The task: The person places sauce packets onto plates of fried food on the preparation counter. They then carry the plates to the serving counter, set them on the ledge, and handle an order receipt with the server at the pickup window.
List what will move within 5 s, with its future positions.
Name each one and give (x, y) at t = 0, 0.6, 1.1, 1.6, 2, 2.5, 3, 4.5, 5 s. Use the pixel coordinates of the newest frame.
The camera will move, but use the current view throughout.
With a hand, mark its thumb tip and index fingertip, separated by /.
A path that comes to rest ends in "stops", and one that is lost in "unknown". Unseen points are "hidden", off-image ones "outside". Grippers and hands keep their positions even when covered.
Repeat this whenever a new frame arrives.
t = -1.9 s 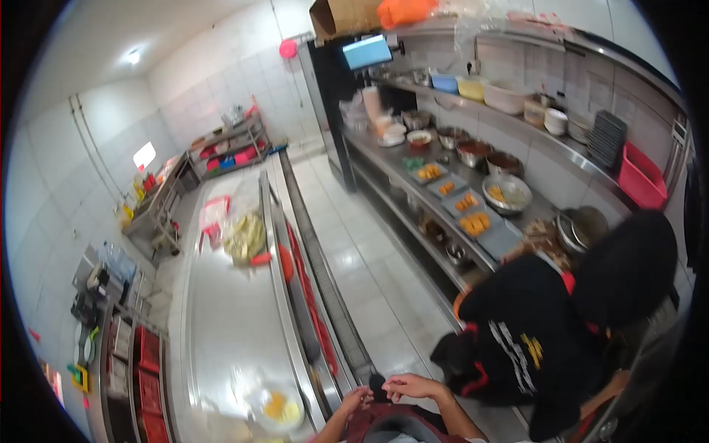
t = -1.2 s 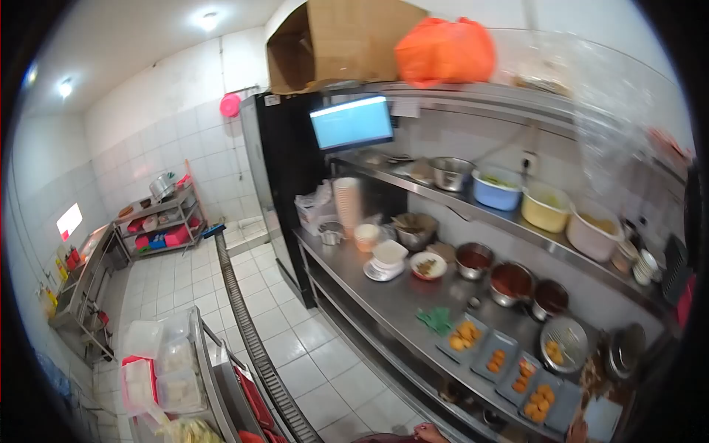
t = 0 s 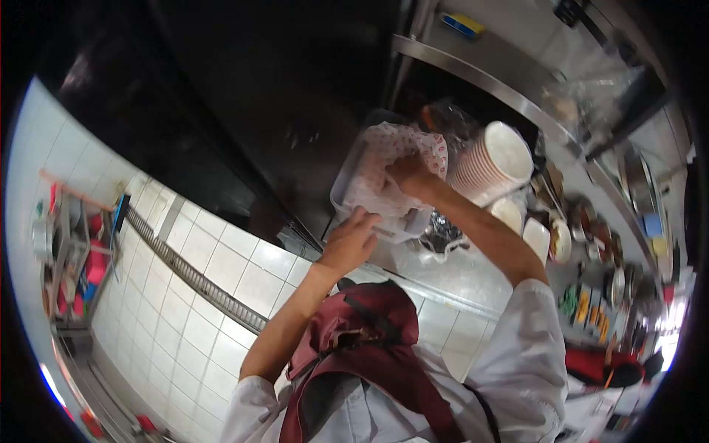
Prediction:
clear plastic bag of sauce packets: (379, 190) (393, 205) (401, 147) (426, 158) (396, 244) (386, 235) (412, 225) (540, 379) (587, 338)
white wrapping paper with red print: (401, 150) (399, 159) (395, 106) (419, 108) (401, 169) (383, 171) (372, 167) hidden hidden
left hand: (371, 235)/(376, 222) (367, 228)/(371, 211) (382, 188)/(372, 160) (356, 176)/(355, 163) (371, 175)/(370, 138) (363, 180)/(366, 157) (412, 207)/(417, 187) (556, 378)/(548, 378) (600, 339)/(595, 337)
right hand: (403, 180)/(395, 172) (428, 175)/(420, 162) (433, 122)/(419, 101) (459, 145)/(447, 116) (371, 229)/(356, 212) (350, 212)/(335, 198) (401, 179)/(403, 170) (552, 386)/(556, 380) (597, 345)/(596, 342)

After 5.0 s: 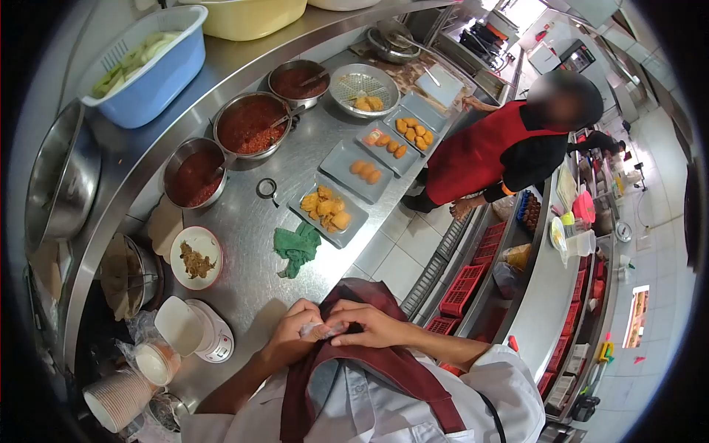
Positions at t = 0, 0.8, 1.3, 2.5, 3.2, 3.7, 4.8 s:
clear plastic bag of sauce packets: (322, 330) (402, 238) (422, 221) (317, 216) (306, 219) (293, 228) (307, 213)
left hand: (329, 331)/(321, 330) (413, 233)/(403, 241) (412, 206)/(399, 215) (300, 223)/(297, 217) (294, 216)/(298, 208) (273, 227)/(279, 219) (291, 215)/(294, 210)
right hand: (336, 342)/(331, 334) (415, 245)/(413, 248) (441, 228)/(437, 222) (330, 217)/(325, 213) (302, 194)/(299, 188) (301, 218)/(305, 221) (359, 173)/(361, 171)

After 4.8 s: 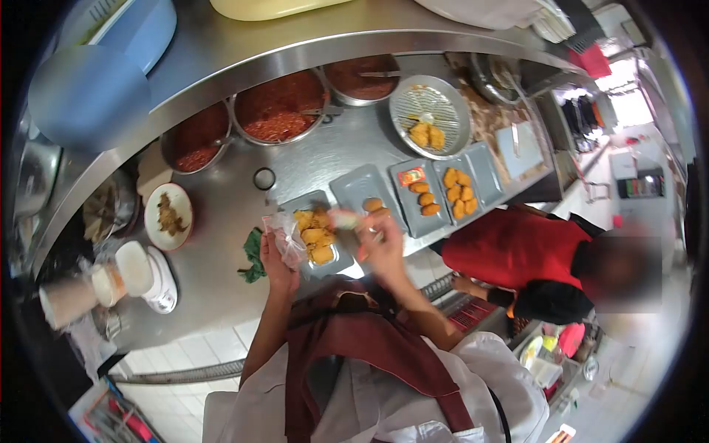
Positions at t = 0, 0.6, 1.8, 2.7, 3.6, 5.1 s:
clear plastic bag of sauce packets: (287, 238) (306, 238) (327, 277) (432, 255) (446, 246) (363, 234)
red sauce packet: (346, 219) (366, 183) (357, 190) stops
red sauce packet: hidden hidden hidden (418, 225) (446, 164) (450, 166)
left hand: (268, 232)/(276, 227) (286, 230)/(292, 221) (322, 239)/(333, 245) (433, 229)/(431, 228) (445, 218)/(444, 226) (350, 232)/(339, 220)
right hand: (361, 233)/(364, 231) (374, 184)/(373, 179) (392, 215)/(386, 214) (442, 219)/(439, 215) (463, 160)/(463, 154) (386, 240)/(386, 240)

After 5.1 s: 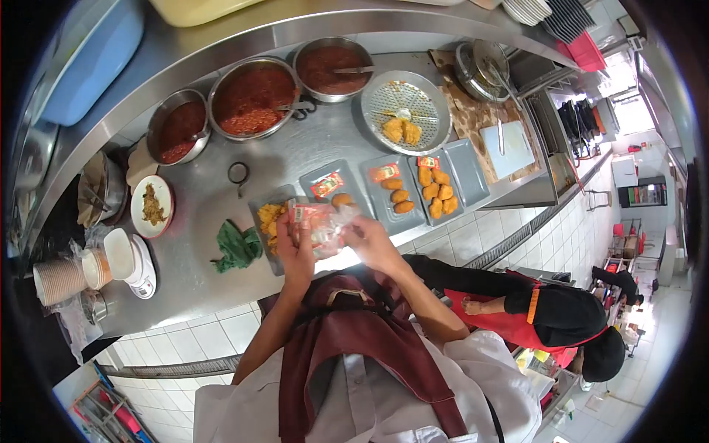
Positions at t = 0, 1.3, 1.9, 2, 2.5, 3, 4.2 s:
clear plastic bag of sauce packets: (319, 226) (307, 269) (333, 260) (340, 259) (378, 254) (419, 237) (398, 194)
left hand: (304, 223)/(296, 210) (302, 259)/(292, 237) (330, 250)/(322, 230) (336, 247)/(329, 229) (374, 234)/(369, 220) (422, 221)/(417, 209) (395, 179)/(393, 174)
right hand: (343, 233)/(344, 233) (313, 292)/(317, 283) (343, 277)/(339, 277) (345, 280)/(340, 280) (382, 278)/(370, 285) (417, 266)/(412, 264) (480, 159)/(475, 164)

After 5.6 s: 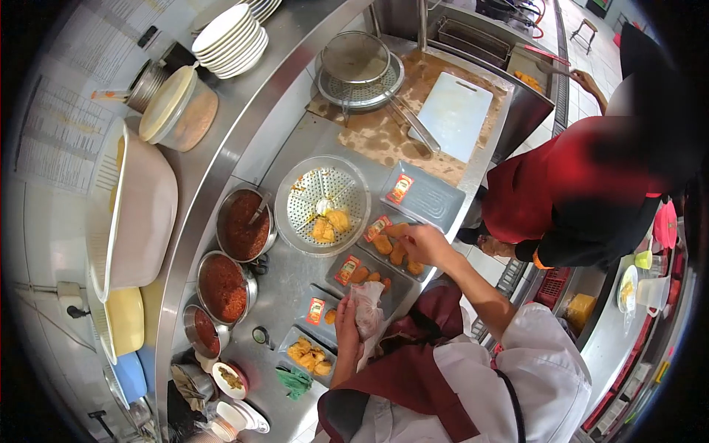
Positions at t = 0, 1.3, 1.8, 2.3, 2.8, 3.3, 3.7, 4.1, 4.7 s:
clear plastic bag of sauce packets: (367, 307) (350, 328) (345, 367) (301, 418) outside hidden hidden hidden hidden
left hand: (348, 301)/(352, 292) (359, 335)/(349, 322) (336, 357)/(339, 352) (294, 422)/(294, 416) outside outside (291, 439)/(291, 435) (343, 405)/(342, 410) (338, 400)/(338, 407)
right hand: (404, 243)/(403, 239) (359, 328)/(364, 323) (363, 349)/(351, 340) (344, 376)/(334, 372) (274, 382)/(275, 374) (283, 417)/(279, 411) (345, 397)/(340, 393) (400, 353)/(399, 345) (358, 372)/(360, 370)

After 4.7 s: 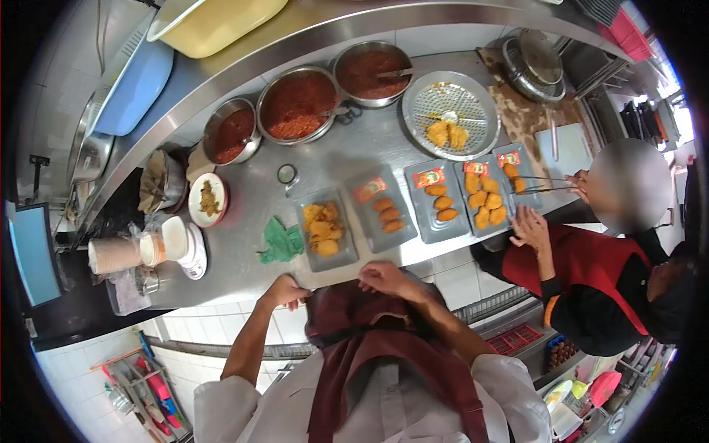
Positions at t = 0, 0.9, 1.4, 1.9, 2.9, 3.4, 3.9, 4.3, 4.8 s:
right hand: (362, 278)/(362, 277) (414, 255)/(416, 270) (412, 253)/(415, 268) (412, 253)/(414, 268) (412, 254)/(416, 268) (418, 255)/(418, 270) stops

